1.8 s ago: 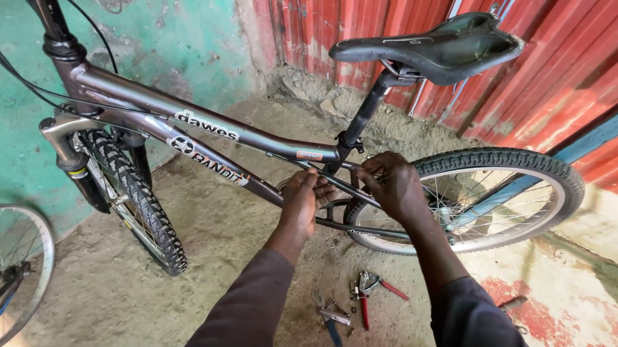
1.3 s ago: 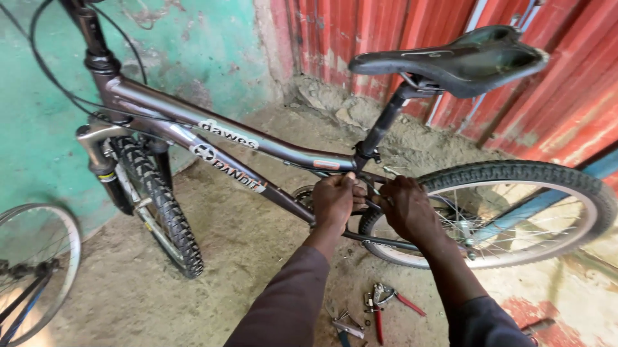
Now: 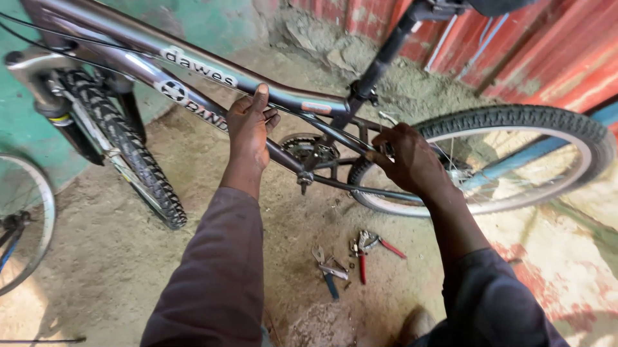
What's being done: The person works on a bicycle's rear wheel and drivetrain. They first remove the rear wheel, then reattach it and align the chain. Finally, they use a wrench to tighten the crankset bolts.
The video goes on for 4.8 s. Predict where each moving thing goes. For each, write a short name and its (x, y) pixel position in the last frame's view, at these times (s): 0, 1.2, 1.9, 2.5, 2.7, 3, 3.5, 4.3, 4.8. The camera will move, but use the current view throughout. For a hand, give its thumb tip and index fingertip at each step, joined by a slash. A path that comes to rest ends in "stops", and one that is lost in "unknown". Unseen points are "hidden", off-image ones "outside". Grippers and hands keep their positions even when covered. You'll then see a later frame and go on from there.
silver folding hex-key multi-tool: (334, 272) (334, 272) (334, 272) (334, 272) (334, 272) (324, 267) (294, 182) (288, 179) (324, 213)
left hand: (264, 85)/(258, 100) (329, 172)/(336, 169) (296, 189)/(306, 198) (274, 170)/(272, 165) (278, 154)/(277, 145) (284, 170)/(280, 163) (277, 146)/(279, 137) (290, 150)/(280, 146) (288, 153)/(282, 147)
right hand: (366, 153)/(374, 146) (345, 271)/(345, 260) (334, 219)/(335, 211) (331, 193)/(328, 186) (338, 218)/(336, 219) (330, 273)/(331, 267) (307, 193)/(303, 202) (307, 178)/(295, 198) (328, 237)/(344, 232)

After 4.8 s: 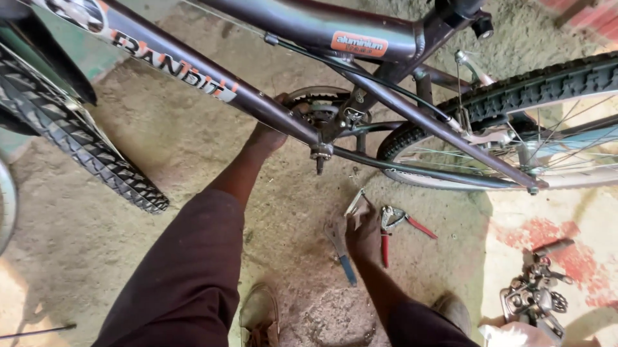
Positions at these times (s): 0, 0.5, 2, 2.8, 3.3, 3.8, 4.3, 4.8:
silver folding hex-key multi-tool: (355, 204) (367, 196) stops
flat wrench with blue handle: (341, 254) (335, 249) (320, 182) (329, 186) (334, 184) (338, 185) (338, 192) (361, 147)
left hand: (302, 117)/(293, 107) (309, 106)/(302, 101) (299, 95)/(292, 95) (301, 115)/(289, 103) (293, 126)/(293, 124) (276, 89)/(283, 93) (279, 120)/(302, 129) (279, 120)/(290, 125)
right hand: (350, 219)/(369, 211) (347, 256)/(348, 254) (320, 176)/(309, 197) (323, 177)/(322, 192) (333, 176)/(330, 193) (341, 181)/(330, 193) (335, 192)/(328, 196) (359, 165)/(359, 154)

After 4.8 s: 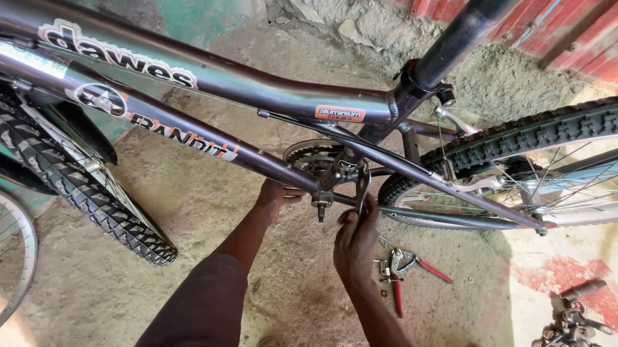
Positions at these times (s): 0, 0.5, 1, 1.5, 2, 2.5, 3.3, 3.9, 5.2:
flat wrench with blue handle: (361, 196) (364, 196) (361, 202) (375, 209) (364, 192) (373, 184) (377, 191) (379, 192) (342, 296)
left hand: (284, 171)/(295, 175) (295, 186)/(302, 182) (300, 178)/(297, 172) (309, 184)/(301, 176) (298, 183)/(284, 205) (289, 174)/(272, 180) (294, 175)/(277, 195) (279, 174)/(267, 182) (254, 172)/(263, 176)
right hand: (359, 215)/(358, 204) (368, 218)/(367, 195) (360, 222)/(364, 195) (370, 221)/(361, 212) (336, 189)/(351, 176) (333, 184)/(350, 190) (341, 187)/(354, 179) (344, 188)/(356, 178) (352, 212)/(346, 206)

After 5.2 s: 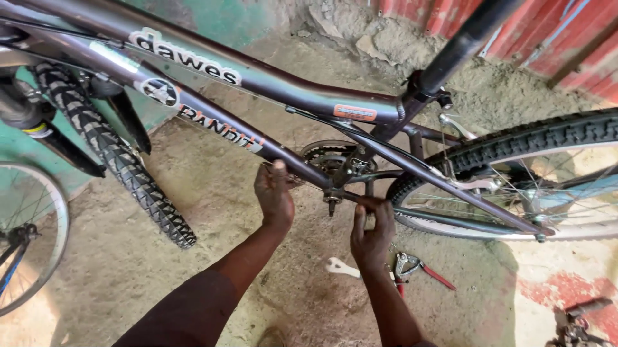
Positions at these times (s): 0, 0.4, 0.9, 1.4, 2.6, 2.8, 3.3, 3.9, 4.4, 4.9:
silver folding hex-key multi-tool: (378, 242) (378, 242) (378, 242) (383, 244) (402, 188) (398, 195) (411, 202) (393, 226) (401, 217) (411, 221)
left hand: (273, 166)/(281, 171) (290, 163)/(289, 180) (287, 136)/(277, 147) (290, 150)/(285, 146) (312, 166)/(305, 172) (346, 165)/(344, 170) (342, 167)/(344, 163) (367, 198)/(387, 213) (385, 188)/(390, 187) (384, 193)/(384, 186)
right hand: (362, 205)/(357, 199) (316, 194)/(325, 195) (359, 207)/(357, 204) (368, 261)/(370, 244) (363, 221)/(390, 221) (377, 218)/(404, 227) (371, 204)/(397, 206) (371, 224)/(384, 219) (394, 202)/(393, 197) (409, 192)/(398, 191)

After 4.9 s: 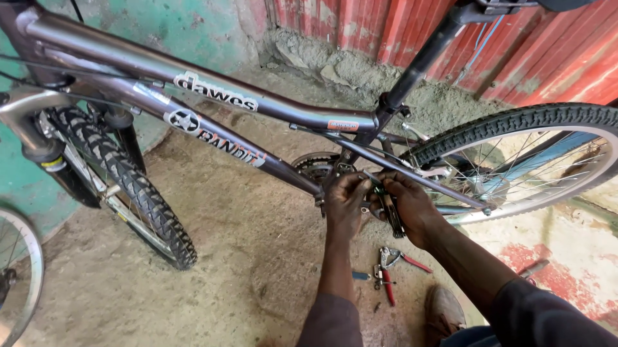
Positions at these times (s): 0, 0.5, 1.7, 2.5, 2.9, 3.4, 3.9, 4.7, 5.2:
silver folding hex-key multi-tool: (388, 208) (388, 213) (349, 197) (352, 202) (353, 202) (359, 203) (336, 221) (340, 210) (352, 211)
left hand: (368, 184)/(366, 179) (353, 182)/(357, 174) (337, 195)/(334, 181) (331, 194)/(338, 204) (348, 210)/(344, 197) (338, 227)/(338, 211) (313, 199)/(316, 200) (325, 214)/(324, 187) (316, 205)/(319, 205)
right hand: (385, 180)/(377, 182) (369, 183)/(372, 187) (348, 204)/(347, 195) (369, 171)/(356, 172) (358, 175)/(349, 174) (347, 203)/(354, 192) (351, 219)/(358, 235) (348, 265)/(340, 217) (362, 213)/(357, 227)

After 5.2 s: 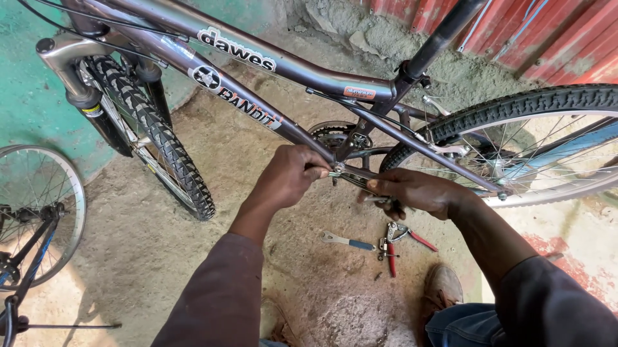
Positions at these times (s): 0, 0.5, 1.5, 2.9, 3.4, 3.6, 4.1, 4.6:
silver folding hex-key multi-tool: (357, 180) (351, 160) (350, 162) (349, 168) (347, 164) (349, 169) (363, 172) (355, 187)
left hand: (324, 172)/(327, 172) (317, 150)/(318, 152) (321, 149)/(320, 154) (337, 162)/(339, 160) (340, 155)/(341, 163) (338, 153)/(339, 160) (357, 161)/(353, 166) (329, 141)/(330, 147)
right hand: (367, 182)/(361, 196) (367, 176)/(357, 167) (368, 172)/(371, 157) (353, 175)/(352, 172) (348, 177)/(347, 157) (335, 182)/(343, 160) (356, 175)/(353, 159) (346, 175)/(344, 151)

